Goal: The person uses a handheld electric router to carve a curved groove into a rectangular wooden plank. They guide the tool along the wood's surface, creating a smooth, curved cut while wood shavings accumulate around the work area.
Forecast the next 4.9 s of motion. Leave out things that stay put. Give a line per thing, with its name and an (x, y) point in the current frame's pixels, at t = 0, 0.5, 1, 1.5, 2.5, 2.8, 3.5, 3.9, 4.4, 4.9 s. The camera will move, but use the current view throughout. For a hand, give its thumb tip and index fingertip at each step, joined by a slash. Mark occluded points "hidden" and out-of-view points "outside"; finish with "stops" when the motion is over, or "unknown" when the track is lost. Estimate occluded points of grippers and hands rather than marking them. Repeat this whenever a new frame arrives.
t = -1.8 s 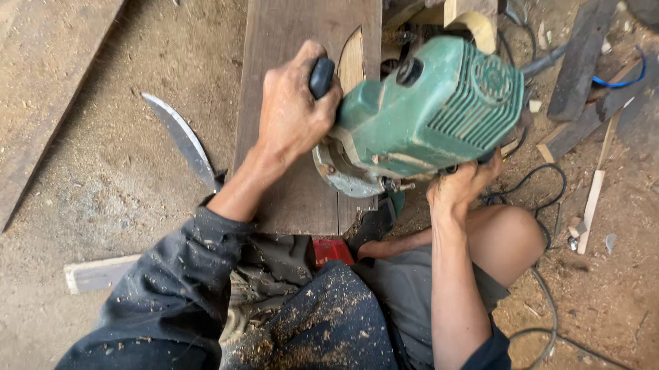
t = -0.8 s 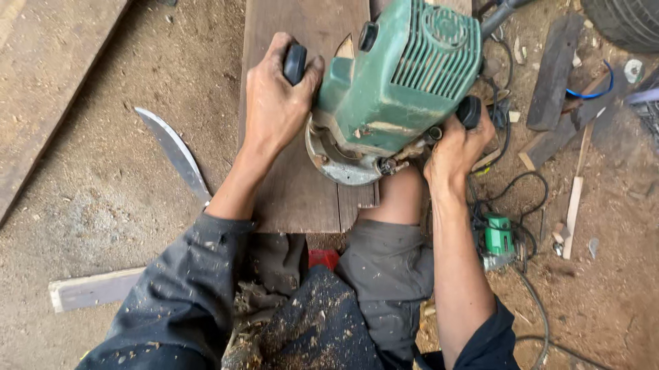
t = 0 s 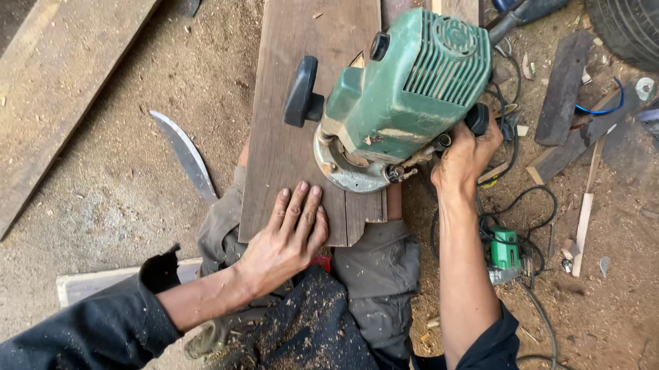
large green electric router: (399, 99) (401, 105) (398, 84) (401, 107) (413, 133) (410, 113) (404, 94) (411, 123) (397, 93) (407, 110)
left hand: (303, 231)/(314, 202) (315, 243)/(327, 213) (323, 63)/(313, 67) (317, 70)/(309, 81) (336, 89)/(324, 96) (329, 72)/(321, 82) (319, 57)/(312, 63) (326, 83)/(319, 88) (314, 55)/(310, 64) (327, 70)/(318, 77)
right hand: (454, 117)/(454, 110) (453, 120)/(457, 112) (452, 104)/(451, 107) (453, 125)/(456, 103) (468, 145)/(472, 126) (471, 132)/(468, 120) (456, 120)/(454, 104) (463, 136)/(463, 120) (453, 112)/(452, 113) (460, 135)/(456, 123)

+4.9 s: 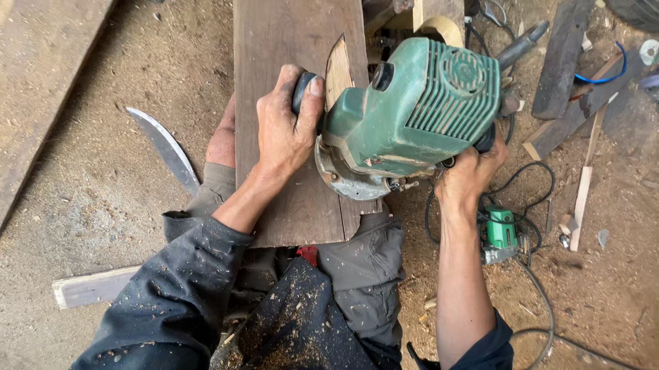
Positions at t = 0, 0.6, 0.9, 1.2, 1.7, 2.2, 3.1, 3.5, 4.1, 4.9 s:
large green electric router: (406, 115) (409, 107) (399, 84) (400, 86) (405, 92) (412, 101) (410, 98) (409, 80) (405, 79) (409, 85)
left hand: (317, 81)/(308, 87) (317, 72)/(310, 79) (307, 47)/(301, 56) (309, 50)/(303, 59) (310, 59)/(306, 68) (316, 63)/(310, 73) (317, 59)/(311, 68) (313, 38)/(307, 48) (312, 39)/(307, 51) (313, 44)/(310, 52)
right hand: (462, 134)/(457, 123) (461, 128)/(461, 115) (451, 109)/(454, 115) (456, 106)/(456, 110) (460, 114)/(459, 116) (464, 124)/(463, 106) (465, 123)/(465, 108) (458, 106)/(463, 93) (460, 108)/(463, 106) (458, 110)/(462, 103)

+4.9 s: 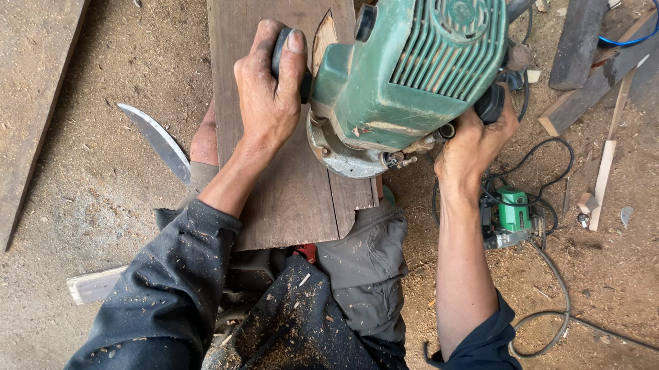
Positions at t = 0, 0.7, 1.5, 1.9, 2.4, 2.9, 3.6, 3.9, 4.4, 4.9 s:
large green electric router: (405, 76) (408, 82) (415, 92) (413, 98) (409, 70) (397, 57) (410, 89) (402, 101) (400, 103) (405, 108)
left hand: (295, 38)/(294, 45) (297, 45)/(295, 54) (304, 54)/(302, 65) (305, 60)/(301, 68) (303, 28)/(301, 41) (294, 6)/(293, 11) (297, 48)/(294, 57) (296, 54)/(292, 66) (291, 48)/(289, 61) (298, 55)/(293, 66)
right hand: (460, 100)/(464, 93) (467, 110)/(468, 98) (471, 120)/(476, 92) (471, 129)/(480, 93) (464, 105)/(469, 92) (462, 85)/(465, 86) (468, 118)/(468, 102) (462, 124)/(463, 113) (463, 122)/(462, 107) (473, 125)/(467, 116)

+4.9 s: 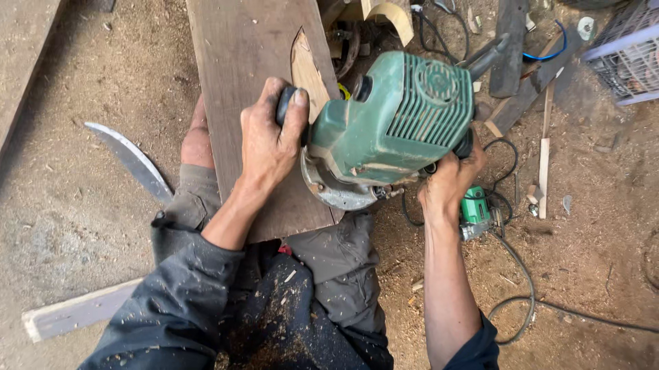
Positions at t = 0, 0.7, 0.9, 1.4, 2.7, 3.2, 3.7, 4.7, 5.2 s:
large green electric router: (387, 127) (380, 105) (387, 112) (391, 119) (402, 131) (402, 132) (397, 120) (383, 99) (389, 103)
left hand: (300, 90)/(294, 97) (286, 72)/(282, 78) (296, 80)/(288, 89) (304, 82)/(297, 97) (320, 95)/(305, 106) (321, 95)/(303, 106) (314, 92)/(301, 98) (298, 67)/(290, 82) (303, 70)/(298, 85)
right hand: (442, 138)/(437, 131) (435, 120)/(431, 106) (441, 125)/(435, 121) (442, 137)/(436, 128) (456, 147)/(450, 141) (457, 155)/(454, 144) (448, 147)/(448, 131) (436, 112)/(435, 101) (438, 127)/(440, 126)

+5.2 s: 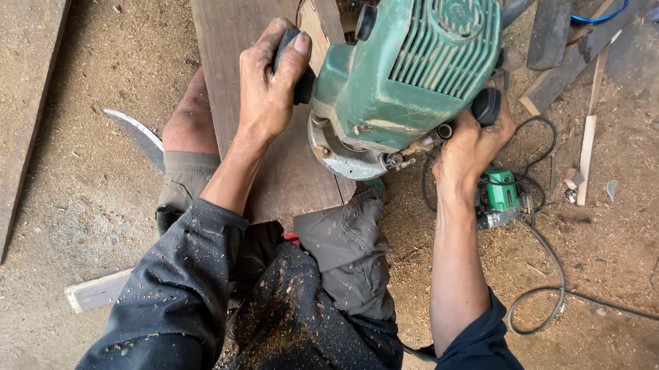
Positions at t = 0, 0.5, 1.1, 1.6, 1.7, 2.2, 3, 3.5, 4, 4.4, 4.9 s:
large green electric router: (402, 76) (412, 88) (413, 87) (403, 70) (402, 69) (411, 80) (417, 96) (420, 101) (426, 102) (410, 81) (400, 69)
left hand: (301, 38)/(297, 57) (309, 49)/(307, 66) (314, 49)/(308, 64) (302, 29)/(303, 42) (302, 31)/(307, 35) (309, 40)/(306, 56) (312, 57)/(310, 66) (320, 60)/(313, 76) (324, 66)/(316, 80) (310, 38)/(302, 57) (297, 28)/(297, 49)
right hand: (459, 105)/(461, 103) (468, 116)/(468, 104) (469, 122)/(470, 113) (463, 98)/(464, 99) (463, 97)/(464, 96) (467, 111)/(469, 105) (472, 129)/(475, 105) (483, 126)/(476, 121) (492, 124)/(481, 119) (467, 111)/(471, 102) (457, 97)/(460, 97)

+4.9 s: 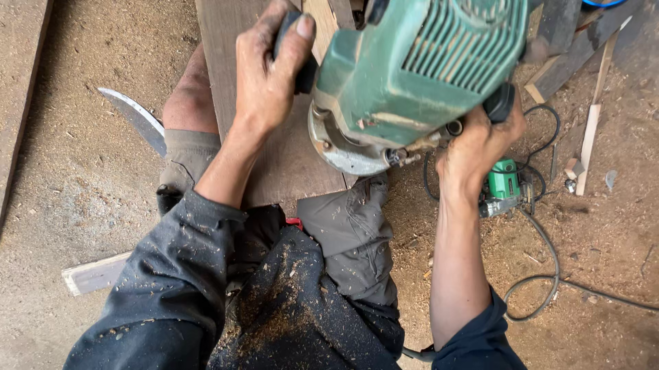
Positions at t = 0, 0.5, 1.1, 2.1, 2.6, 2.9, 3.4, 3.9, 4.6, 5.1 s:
large green electric router: (410, 70) (423, 100) (420, 84) (421, 81) (424, 68) (418, 67) (427, 101) (438, 108) (421, 46) (430, 100)
left hand: (302, 25)/(300, 45) (320, 59)/(311, 71) (315, 48)/(309, 59) (316, 53)/(310, 58) (319, 41)/(311, 47) (306, 33)/(297, 47) (323, 61)/(311, 73) (330, 62)/(315, 73) (304, 13)/(303, 8) (319, 58)/(308, 74)
right hand: (468, 99)/(472, 100) (490, 121)/(489, 102) (483, 118)/(481, 113) (486, 107)/(483, 96) (487, 94)/(491, 82) (480, 100)/(482, 83) (490, 122)/(501, 99) (502, 134)/(500, 127) (485, 88)/(489, 66) (492, 128)/(488, 124)

